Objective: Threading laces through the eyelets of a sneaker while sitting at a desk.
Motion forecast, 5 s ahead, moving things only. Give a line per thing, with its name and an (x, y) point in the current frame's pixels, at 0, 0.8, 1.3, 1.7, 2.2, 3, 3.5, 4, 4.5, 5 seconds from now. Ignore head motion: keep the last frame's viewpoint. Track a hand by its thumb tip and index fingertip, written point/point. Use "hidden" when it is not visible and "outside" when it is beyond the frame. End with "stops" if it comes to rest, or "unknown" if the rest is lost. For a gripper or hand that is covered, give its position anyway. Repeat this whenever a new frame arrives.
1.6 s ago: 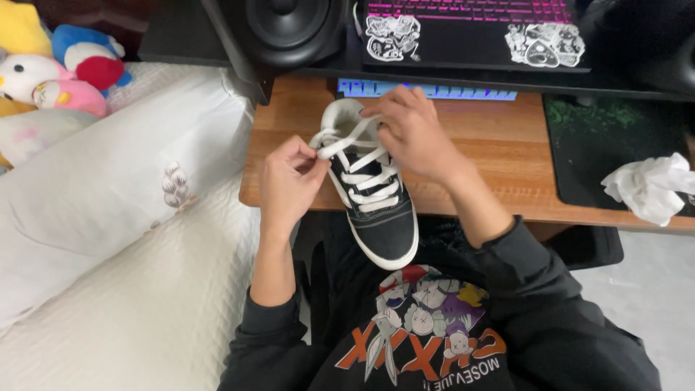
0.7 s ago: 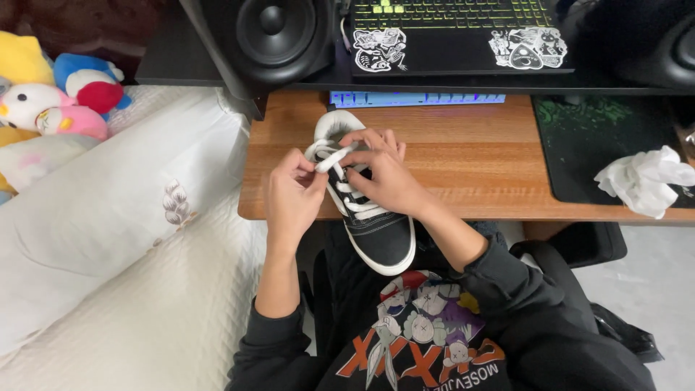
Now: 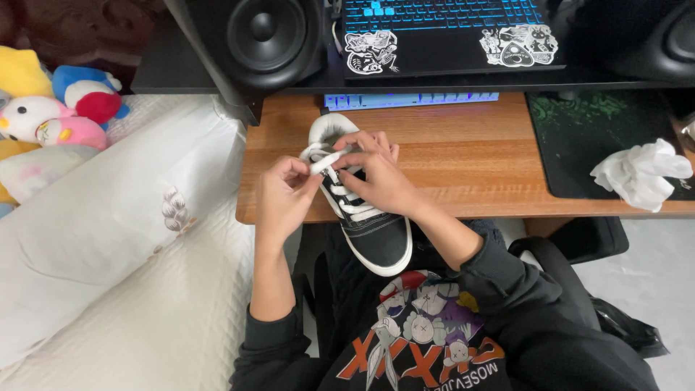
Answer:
white shoelace: (331, 168) (331, 169) (330, 168) (331, 169) (332, 168) (335, 167) (334, 167) (344, 168) (351, 168) (352, 168)
left hand: (319, 177)/(311, 176) (322, 175)/(315, 161) (322, 174)/(314, 165) (326, 170)/(316, 164) (326, 160)/(324, 170) (320, 161)/(322, 177) (326, 164)/(326, 179) (332, 172)/(322, 183) (333, 179)/(320, 182) (334, 180)/(331, 181)
right hand: (343, 178)/(335, 174) (339, 173)/(334, 167) (335, 172)/(333, 166) (333, 171)/(336, 166) (337, 168)/(340, 163) (339, 169)/(339, 164) (335, 172)/(339, 168) (352, 163)/(352, 160) (385, 152)/(384, 148) (377, 153)/(379, 143)

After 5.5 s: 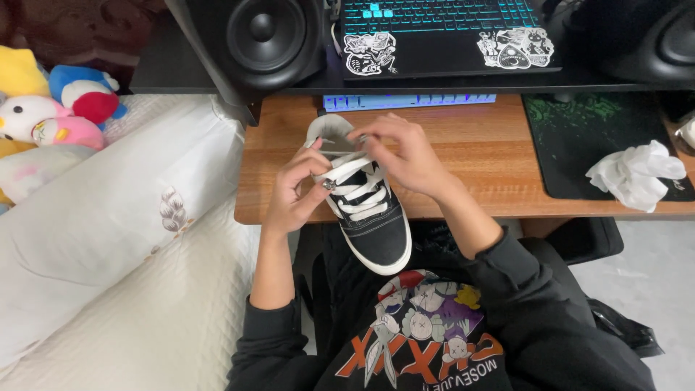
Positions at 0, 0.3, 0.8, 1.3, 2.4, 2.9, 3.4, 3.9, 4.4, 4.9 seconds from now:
left hand: (335, 182)/(333, 188) (332, 192)/(326, 195) (333, 188)/(329, 190) (347, 186)/(323, 191) (350, 184)/(347, 173) (329, 171)/(332, 170) (311, 170)/(306, 168) (309, 166)/(324, 163) (325, 159)/(312, 175) (333, 161)/(321, 159)
right hand: (364, 142)/(349, 139) (342, 175)/(341, 165) (334, 169)/(339, 164) (336, 158)/(343, 155) (410, 106)/(406, 106) (361, 141)/(356, 134) (338, 165)/(342, 157) (334, 167)/(338, 161) (339, 157)/(342, 153) (366, 132)/(367, 136)

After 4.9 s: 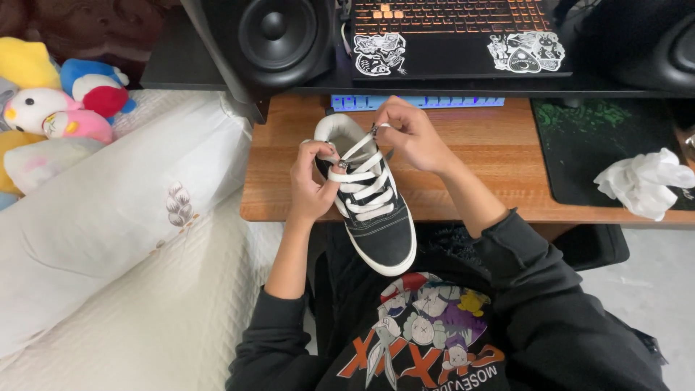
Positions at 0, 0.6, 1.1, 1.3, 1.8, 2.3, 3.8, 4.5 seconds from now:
left hand: (342, 159)/(330, 157) (341, 167)/(339, 164) (333, 180)/(334, 172) (332, 185)/(330, 176) (318, 154)/(332, 146) (328, 163)/(339, 145) (327, 154)/(334, 145) (332, 167)/(333, 141)
right hand: (376, 131)/(377, 135) (383, 136)/(383, 139) (388, 131)/(384, 130) (389, 127)/(387, 128) (401, 136)/(401, 135) (355, 165)/(356, 156) (351, 159)/(352, 157) (355, 159)/(358, 163)

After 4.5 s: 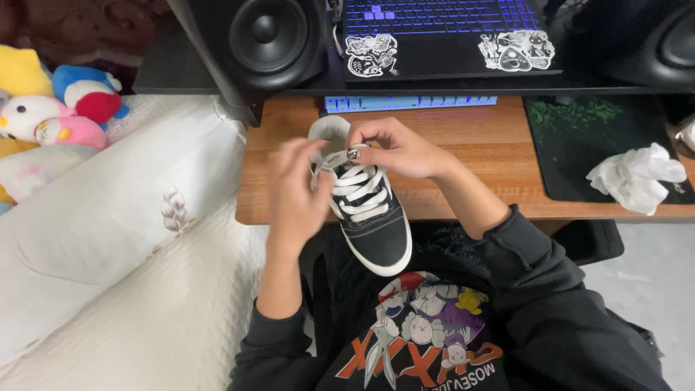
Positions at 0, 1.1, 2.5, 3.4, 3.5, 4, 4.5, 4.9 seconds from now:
left hand: (326, 168)/(326, 142) (332, 147)/(337, 165) (342, 164)/(334, 165) (333, 165)/(332, 145) (327, 164)/(334, 151) (328, 179)/(333, 160) (336, 165)/(338, 163) (336, 156)/(342, 152)
right hand: (348, 160)/(352, 163) (373, 158)/(371, 151) (364, 153)/(353, 155) (382, 138)/(361, 138) (388, 130)/(369, 128) (400, 120)/(395, 117) (400, 131)/(396, 131) (402, 132)/(396, 132)

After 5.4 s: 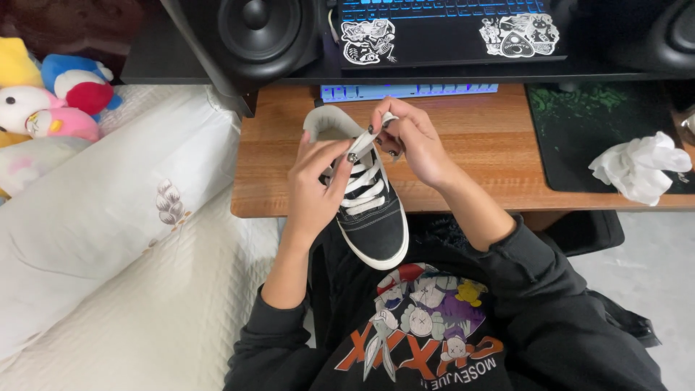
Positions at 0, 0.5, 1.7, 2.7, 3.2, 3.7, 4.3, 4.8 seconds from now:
white shoelace: (361, 159) (363, 162) (352, 163) (352, 173) (357, 170) (352, 163) stops
left hand: (350, 156)/(354, 143) (356, 163)/(358, 161) (330, 169)/(324, 161) (334, 183)/(328, 157) (347, 165)/(352, 156) (338, 155)/(343, 143) (332, 150)/(338, 138) (337, 151)/(332, 129)
right hand: (389, 128)/(374, 129) (377, 131)/(358, 137) (389, 136)/(364, 133) (374, 173)/(378, 158) (362, 166)/(362, 164) (364, 138)/(360, 137) (366, 144)/(366, 140) (364, 148)/(364, 146)

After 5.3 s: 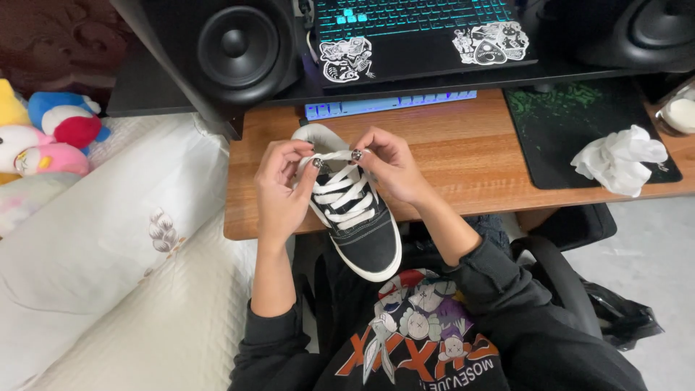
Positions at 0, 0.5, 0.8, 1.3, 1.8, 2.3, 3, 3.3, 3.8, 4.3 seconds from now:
left hand: (314, 161)/(310, 146) (311, 174)/(310, 170) (302, 178)/(304, 172) (296, 175)/(305, 166) (314, 188)/(313, 186) (316, 162)/(313, 176) (328, 159)/(336, 142) (336, 157)/(333, 149) (328, 154)/(328, 144) (337, 158)/(341, 149)
right hand: (352, 154)/(352, 154) (359, 158)/(367, 168) (364, 159)/(372, 179) (377, 148)/(384, 176) (383, 144)/(387, 170) (379, 143)/(371, 158) (371, 146)/(360, 140) (373, 148)/(372, 158) (352, 160)/(345, 149) (359, 154)/(349, 146)

